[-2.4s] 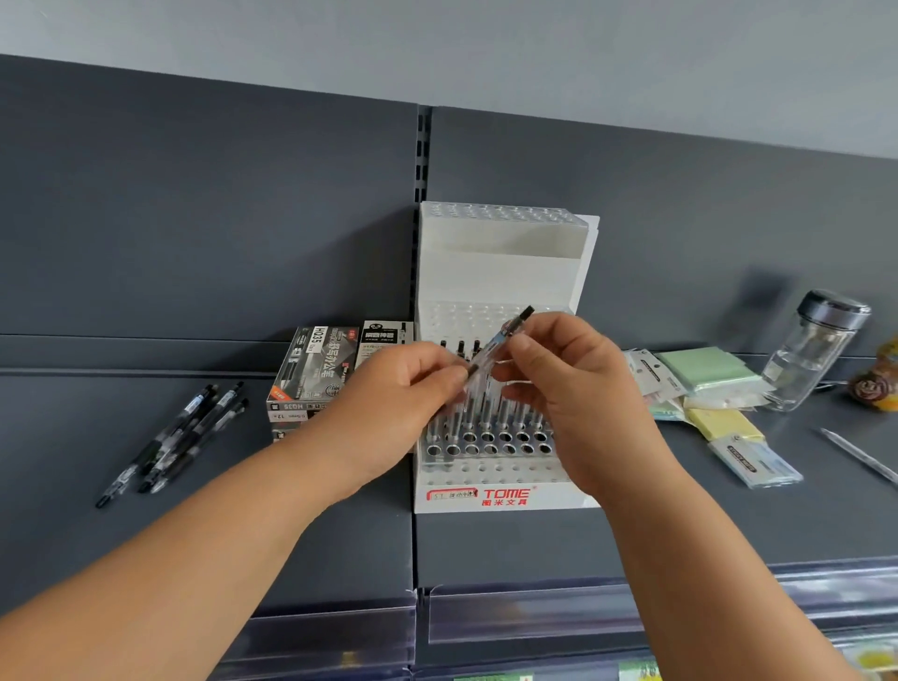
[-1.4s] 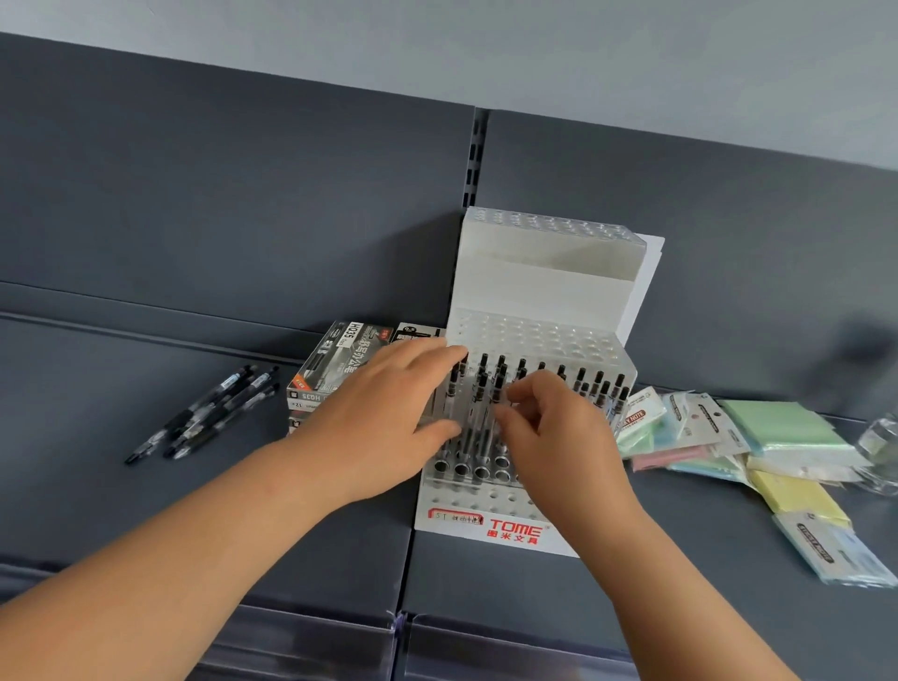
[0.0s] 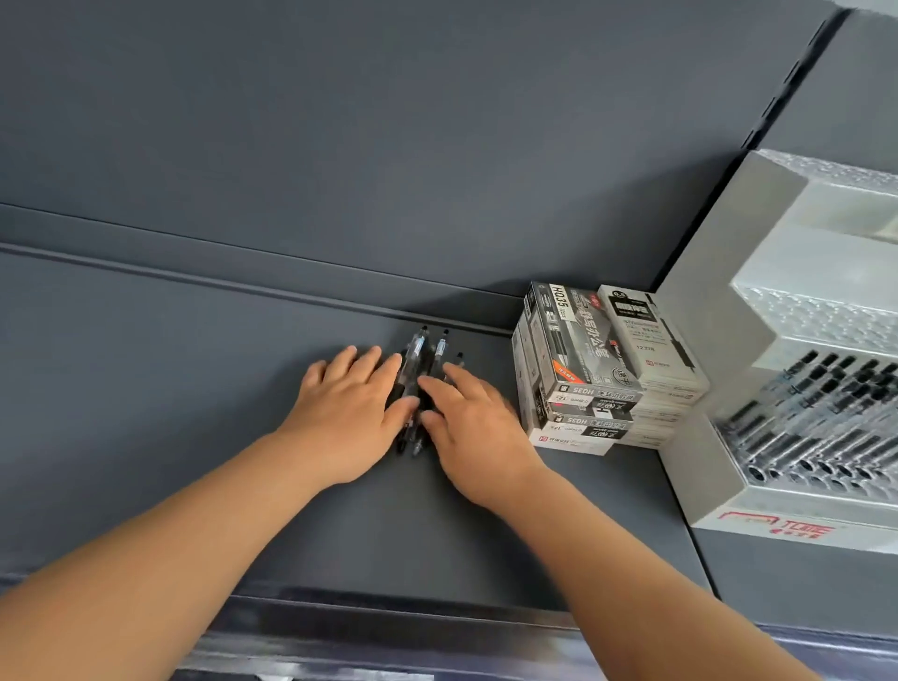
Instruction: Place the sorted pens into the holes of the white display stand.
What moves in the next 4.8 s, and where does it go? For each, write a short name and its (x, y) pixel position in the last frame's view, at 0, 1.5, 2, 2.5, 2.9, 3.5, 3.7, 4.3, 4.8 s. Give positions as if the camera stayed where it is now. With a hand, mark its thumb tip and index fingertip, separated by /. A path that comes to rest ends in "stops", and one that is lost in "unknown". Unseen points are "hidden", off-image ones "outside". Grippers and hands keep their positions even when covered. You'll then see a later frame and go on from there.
bunch of clear gel pens: (424, 386) (397, 346) (418, 324) (622, 335) (880, 373) outside outside outside outside
clear gel pen: hidden (440, 346) (483, 369) (695, 379) outside outside outside hidden hidden
left hand: (412, 388)/(395, 342) (389, 357)/(375, 364) (470, 344)/(452, 347) (682, 360)/(674, 364) outside outside outside outside outside
right hand: (426, 410)/(424, 374) (428, 382)/(425, 379) (459, 377)/(456, 367) (693, 413)/(675, 397) outside outside outside outside outside

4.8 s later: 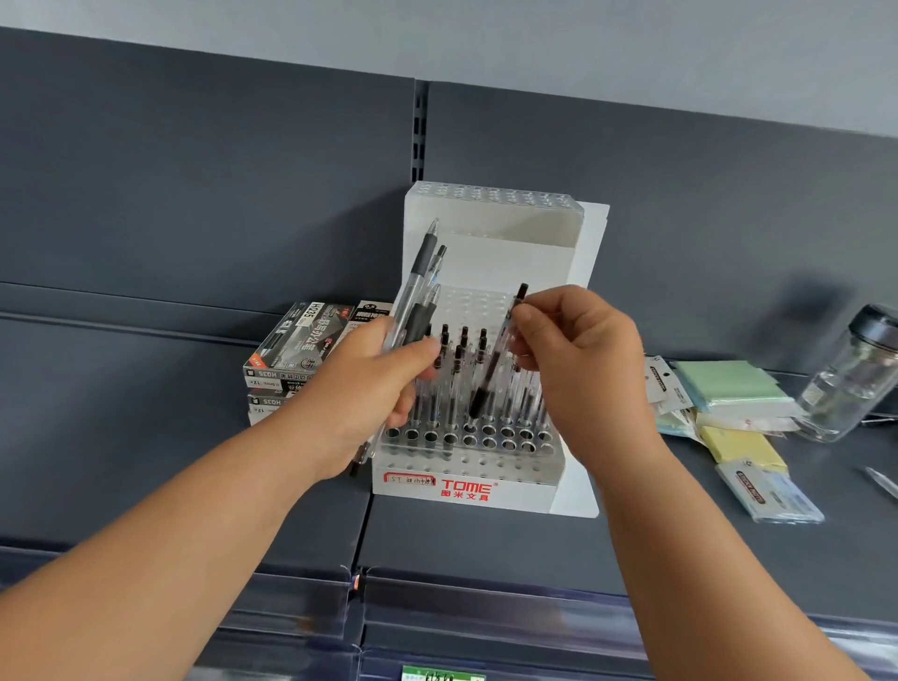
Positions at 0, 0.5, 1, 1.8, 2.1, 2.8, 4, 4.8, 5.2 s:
bunch of clear gel pens: (403, 334) (404, 348) (431, 356) (421, 329) (409, 342) (460, 367) (435, 337) (495, 378) hidden
clear gel pen: (498, 352) (476, 395) hidden hidden hidden hidden hidden hidden hidden
clear gel pen: hidden hidden (511, 359) (532, 361) (504, 373) hidden hidden hidden hidden
clear gel pen: hidden hidden hidden hidden hidden (467, 398) (543, 359) hidden hidden
clear gel pen: hidden hidden hidden hidden hidden hidden hidden (528, 367) (560, 364)
left hand: (437, 340)/(439, 340) (437, 353)/(437, 371) (463, 367)/(464, 375) (448, 317)/(449, 354) (429, 338)/(442, 351) (480, 372)/(496, 392) (457, 340)/(467, 350) (518, 395)/(523, 409) (532, 380)/(535, 386)
right hand: (519, 307)/(510, 315) (485, 355)/(491, 368) (571, 319)/(575, 320) (534, 338)/(533, 335) (511, 351)/(511, 349) (507, 339)/(507, 347) (556, 342)/(549, 339) (557, 331)/(550, 336) (595, 342)/(594, 344)

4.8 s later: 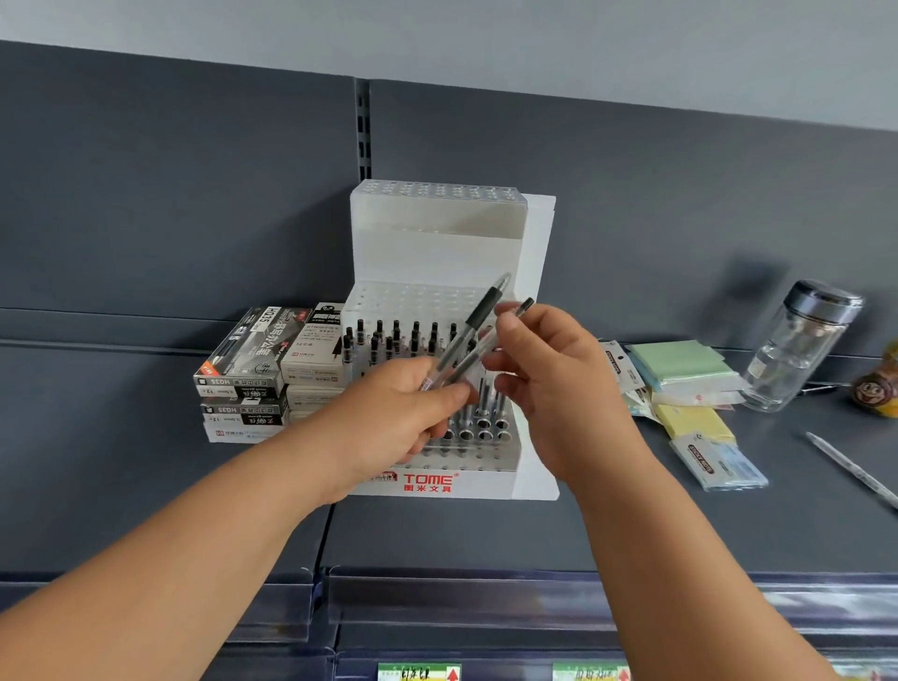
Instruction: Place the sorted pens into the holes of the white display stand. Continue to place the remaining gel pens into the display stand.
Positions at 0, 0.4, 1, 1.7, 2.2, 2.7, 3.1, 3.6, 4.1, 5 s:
clear gel pen: (473, 357) (505, 351) (501, 376) hidden hidden hidden hidden hidden hidden hidden
clear gel pen: hidden (472, 338) (434, 338) (433, 322) (538, 336) (543, 367) (509, 391) (510, 394) hidden hidden
left hand: (465, 385)/(470, 397) (480, 369)/(482, 375) (443, 351)/(438, 380) (456, 336)/(466, 328) (458, 325)/(447, 320) (433, 378)/(420, 315) (428, 390)/(414, 307) (419, 389)/(399, 299) (189, 429)/(133, 328) unknown
right hand: (499, 320)/(492, 324) (537, 329)/(536, 330) (506, 346)/(507, 349) (499, 378)/(490, 358) (573, 344)/(586, 336) (550, 333)/(561, 330) (509, 361)/(518, 364) (525, 354)/(534, 346) (279, 443)/(297, 386) outside

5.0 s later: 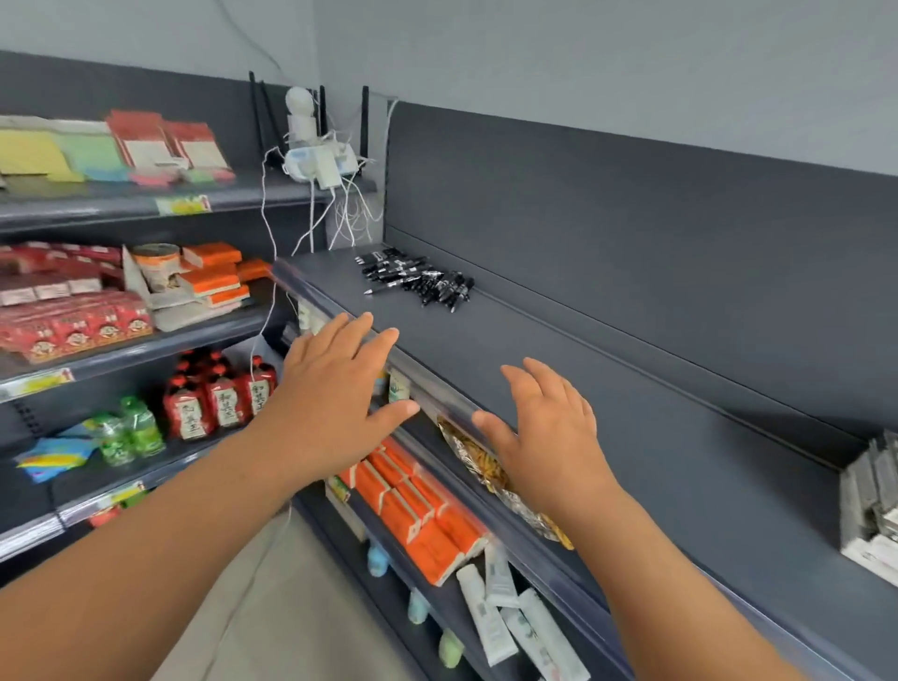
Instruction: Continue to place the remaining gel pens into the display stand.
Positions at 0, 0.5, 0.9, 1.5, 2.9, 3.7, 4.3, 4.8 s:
bunch of black gel pens: (382, 263) (382, 263) (382, 263) (382, 263) (392, 263) (395, 260) (415, 243) (490, 283)
small bunch of black gel pens: (457, 291) (457, 291) (457, 291) (457, 291) (445, 290) (442, 281) (451, 268) (526, 329)
left hand: (422, 393)/(398, 313) (388, 302)/(372, 256) (394, 279)/(382, 270) (396, 265)/(384, 266) (392, 257)/(386, 248) (389, 258)/(391, 253) (418, 232)/(420, 234) (498, 274)/(499, 274)
right hand: (477, 406)/(503, 359) (438, 316)/(461, 293) (435, 292)/(455, 278) (426, 272)/(452, 267) (434, 274)/(452, 266) (427, 271)/(447, 255) (442, 248)/(442, 242) (515, 295)/(514, 287)

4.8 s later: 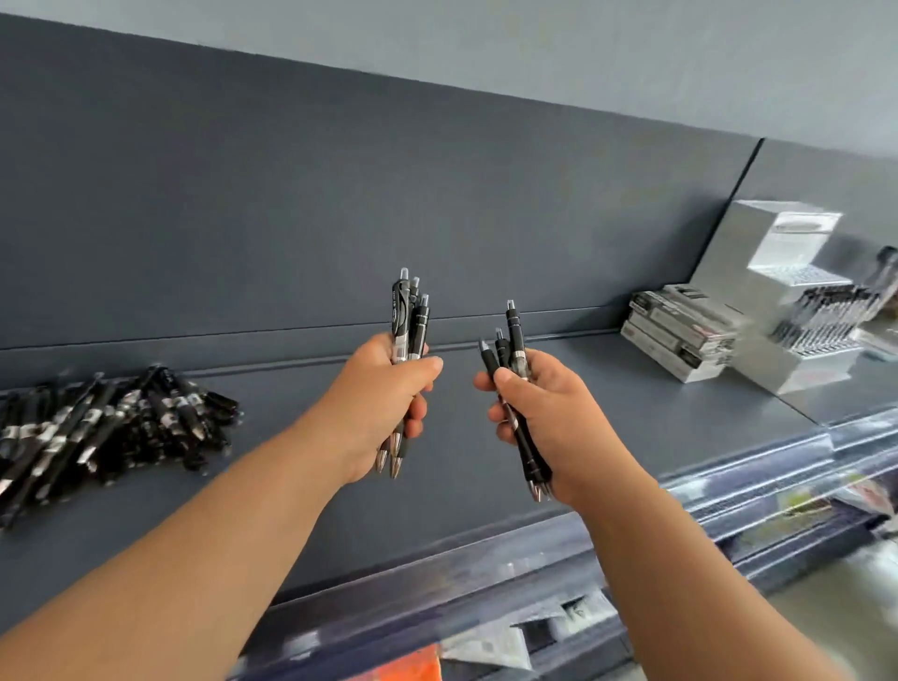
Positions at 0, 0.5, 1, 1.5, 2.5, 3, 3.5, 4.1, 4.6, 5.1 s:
bunch of black gel pens: (406, 372) (816, 441) outside (881, 318) (810, 260) (803, 263) (806, 257) (793, 250) (785, 250) (796, 239)
small bunch of black gel pens: (518, 402) (885, 492) outside (893, 367) (793, 303) (789, 303) (791, 299) (783, 287) (777, 289) hidden
black gel pen: hidden hidden hidden hidden (846, 214) (780, 250) stops
black gel pen: hidden hidden hidden hidden hidden hidden hidden (820, 224) (772, 249) (813, 243)
left hand: (435, 357)/(431, 355) (871, 436)/(845, 426) outside outside (831, 262)/(819, 252) (826, 260)/(812, 253) (831, 257)/(813, 247) (810, 248)/(802, 239) (802, 250)/(792, 241) (812, 240)/(806, 228)
right hand: (498, 373)/(487, 363) outside/(890, 445) outside outside (838, 212)/(848, 217) (773, 246)/(789, 255) (826, 228)/(826, 237) (854, 180)/(856, 185) (796, 217)/(795, 220) (849, 232)/(842, 244)

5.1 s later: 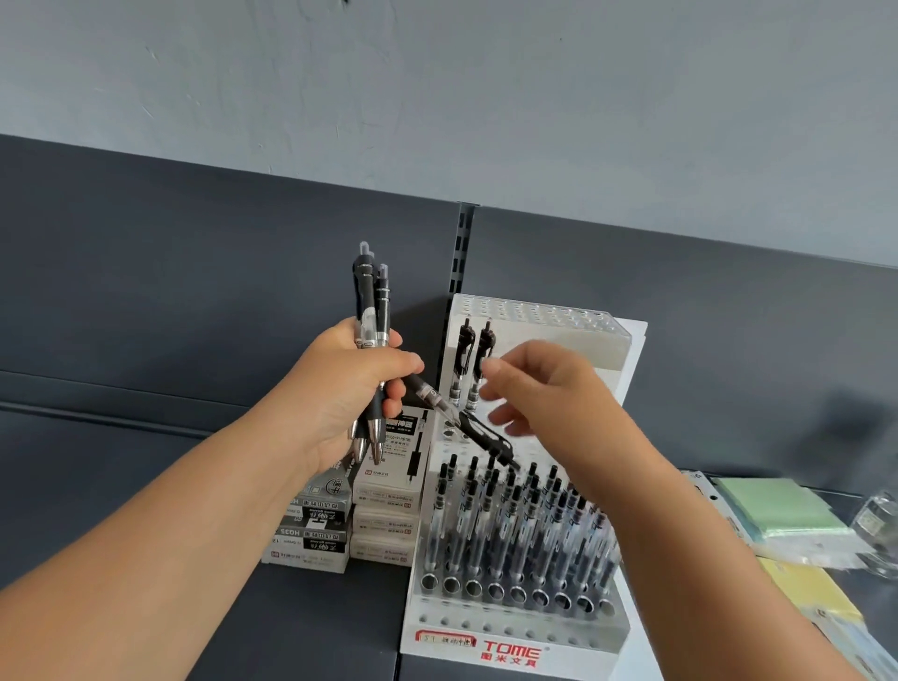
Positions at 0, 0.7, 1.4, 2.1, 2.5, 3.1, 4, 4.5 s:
bunch of black gel pens: (369, 354) (404, 379) (386, 395) (423, 399) (434, 397) (417, 390) (452, 381) (445, 384)
black gel pen: (456, 416) (529, 348) (506, 340) (498, 379) (498, 379) (498, 379) hidden hidden
black gel pen: hidden hidden hidden hidden (485, 389) (537, 339) hidden hidden
black gel pen: hidden hidden hidden hidden hidden hidden (486, 387) (526, 350)
left hand: (418, 361)/(405, 339) (456, 372)/(444, 368) (438, 383)/(421, 384) (477, 398)/(455, 384) (485, 390)/(475, 391) (461, 379)/(447, 391) (501, 377)/(497, 382) (485, 390)/(482, 389)
right hand: (484, 359)/(486, 381) (569, 330)/(561, 330) (527, 300)/(520, 299) (484, 325)/(495, 334) (514, 329)/(529, 346) (566, 296)/(553, 286) (510, 338)/(513, 352) (562, 315)/(553, 309)

